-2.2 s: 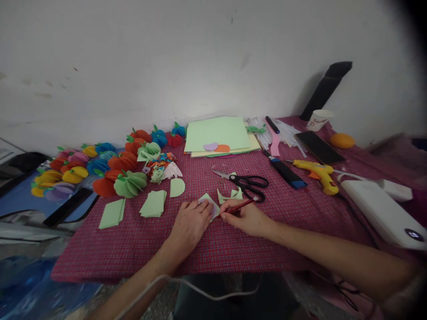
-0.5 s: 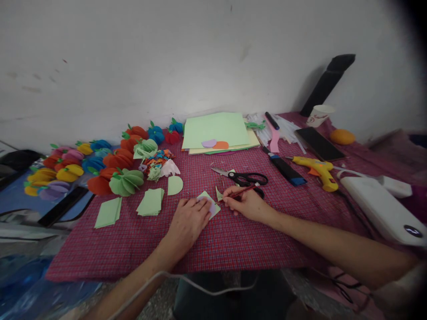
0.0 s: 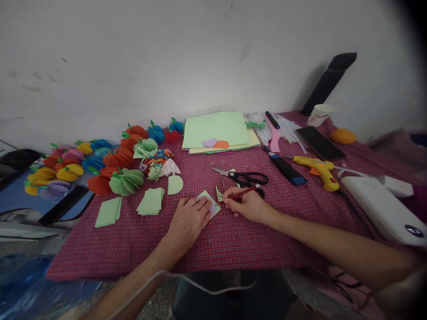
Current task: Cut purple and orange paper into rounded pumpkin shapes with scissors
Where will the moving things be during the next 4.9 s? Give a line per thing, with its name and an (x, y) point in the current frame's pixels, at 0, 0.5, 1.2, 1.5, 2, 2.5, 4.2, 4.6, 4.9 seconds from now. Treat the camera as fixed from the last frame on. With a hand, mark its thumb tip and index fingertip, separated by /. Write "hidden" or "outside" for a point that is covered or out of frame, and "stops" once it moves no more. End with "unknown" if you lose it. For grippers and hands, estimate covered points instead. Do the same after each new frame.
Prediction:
red pen: (240, 193) (240, 199) (234, 208) (233, 207) (239, 197) (237, 200) hidden (284, 155) (284, 155)
right hand: (225, 201)/(224, 203) (225, 209)/(223, 211) (220, 216)/(216, 218) (221, 216)/(216, 217) (226, 206)/(223, 207) (223, 209)/(220, 210) unknown

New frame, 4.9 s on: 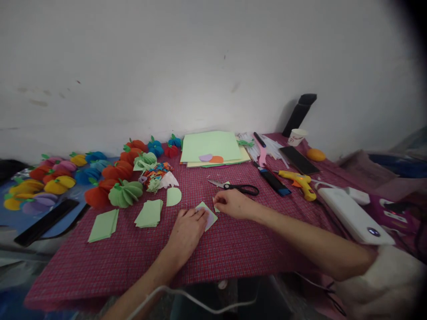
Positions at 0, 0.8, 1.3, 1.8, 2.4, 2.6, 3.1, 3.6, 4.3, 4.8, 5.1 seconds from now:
folded green paper with purple template: (207, 216) (208, 217) (207, 217) (207, 217) (207, 217) (206, 209) (213, 206) (216, 210) (219, 217) (215, 214) (198, 197)
left hand: (205, 222)/(210, 216) (205, 222)/(208, 219) (205, 223)/(207, 220) (204, 224)/(206, 220) (203, 224)/(207, 218) (190, 214)/(191, 206) (209, 208)/(212, 216) (217, 213)/(219, 212) (221, 217)/(218, 221) (216, 213)/(215, 214) (202, 198)/(202, 195)
right hand: (218, 204)/(216, 206) (203, 203)/(201, 205) (201, 206)/(203, 208) (205, 208)/(207, 208) (204, 211)/(206, 210) (206, 204)/(206, 204) (215, 200)/(213, 201) (218, 205)/(213, 205) (217, 213)/(213, 211) (212, 210)/(210, 206) (212, 186)/(210, 183)

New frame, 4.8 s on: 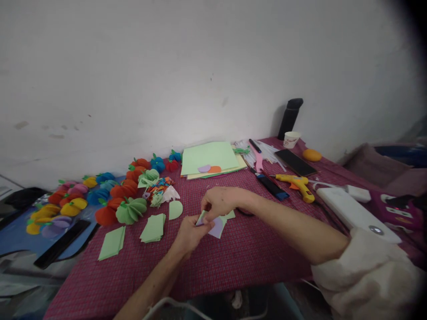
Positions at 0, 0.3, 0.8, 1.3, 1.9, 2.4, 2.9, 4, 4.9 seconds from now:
black-handled scissors: (243, 211) (243, 211) (243, 211) (243, 211) (243, 211) (229, 197) (236, 192) (202, 214) (203, 213)
folded green paper with purple template: (213, 224) (196, 209) (194, 204) (195, 204) (196, 208) (185, 194) (182, 194) (179, 197) (179, 197)
left hand: (214, 222)/(214, 224) (199, 209)/(200, 206) (196, 205)/(196, 201) (197, 205)/(197, 201) (201, 207)/(202, 203) (188, 193)/(187, 193) (186, 192)/(185, 191) (181, 196)/(183, 196) (182, 195)/(183, 194)
right hand: (208, 220)/(207, 216) (206, 197)/(206, 194) (201, 204)/(205, 209) (202, 204)/(207, 208) (203, 207)/(206, 210) (242, 204)/(236, 196) (232, 201)/(228, 194) (206, 225)/(201, 216) (204, 223)/(201, 214)

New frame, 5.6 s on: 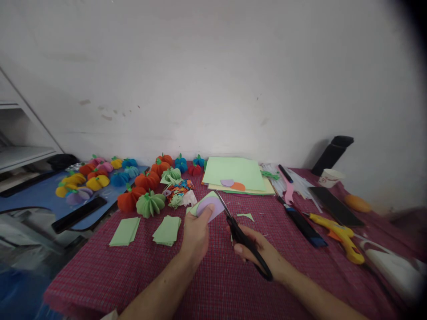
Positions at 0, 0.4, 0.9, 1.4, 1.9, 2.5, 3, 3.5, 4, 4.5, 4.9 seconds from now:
black-handled scissors: (239, 235) (239, 233) (243, 235) (252, 236) (251, 235) (249, 235) (248, 235) (248, 234) (248, 234) (249, 234) (254, 235)
folded green paper with purple template: (209, 207) (209, 207) (211, 208) (215, 211) (219, 215) stops
left hand: (213, 206)/(213, 204) (214, 205)/(213, 205) (215, 208)/(215, 205) (220, 211)/(219, 210) (225, 215)/(225, 214) (224, 215)/(225, 213) (224, 215)/(224, 215) (224, 215)/(225, 215) stops
right hand: (235, 249)/(228, 232) (236, 248)/(229, 233) (240, 250)/(233, 240) (252, 255)/(240, 237) (252, 254)/(239, 237) (251, 253)/(239, 236) (250, 253)/(238, 235) (249, 252)/(238, 235) (249, 252)/(238, 234) (250, 252)/(241, 239) (256, 253)/(242, 236)

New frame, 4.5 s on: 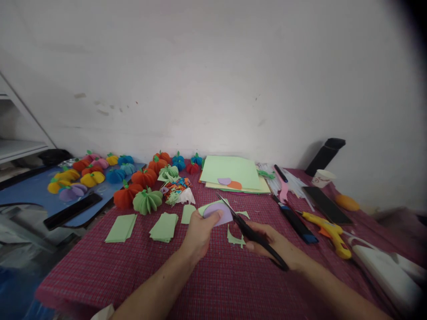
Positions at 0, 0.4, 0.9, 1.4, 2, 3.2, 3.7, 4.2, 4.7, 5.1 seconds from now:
black-handled scissors: (246, 229) (250, 231) (256, 232) (264, 236) (263, 238) (264, 239) (266, 240) (276, 227) (284, 216) (240, 223)
folded green paper with purple template: (217, 213) (218, 214) (219, 217) (223, 222) (228, 227) (229, 230) (230, 232) (231, 233) (232, 235) (234, 239)
left hand: (223, 212)/(223, 212) (224, 213)/(225, 210) (226, 217)/(227, 214) (231, 223)/(233, 222) (235, 229)/(238, 227) (237, 233)/(239, 231) (237, 236)/(239, 234) (237, 237)/(239, 236) (238, 240)/(241, 239) (240, 243)/(234, 247)
right hand: (246, 247)/(237, 235) (252, 248)/(238, 232) (259, 251)/(247, 242) (271, 254)/(252, 239) (268, 256)/(250, 242) (272, 256)/(254, 244) (276, 257)/(261, 249) unknown

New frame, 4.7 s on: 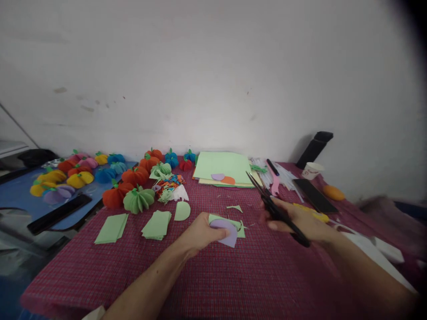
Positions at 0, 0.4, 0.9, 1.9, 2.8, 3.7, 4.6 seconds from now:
black-handled scissors: (274, 208) (230, 217) (230, 215) (230, 204) (247, 242) (232, 229) (231, 228)
folded green paper with purple template: (223, 229) (225, 233) (224, 232) (213, 209) (201, 203) (208, 209) (209, 211)
left hand: (229, 234)/(232, 233) (231, 236)/(225, 240) (230, 237)/(227, 239) (218, 207)/(218, 205) (207, 199)/(204, 196) (214, 204)/(212, 205) (215, 205)/(214, 207)
right hand: (272, 228)/(262, 212) (232, 233)/(226, 216) (231, 232)/(225, 215) (218, 213)/(224, 197) (250, 261)/(241, 255) (228, 240)/(227, 241) (228, 239)/(227, 238)

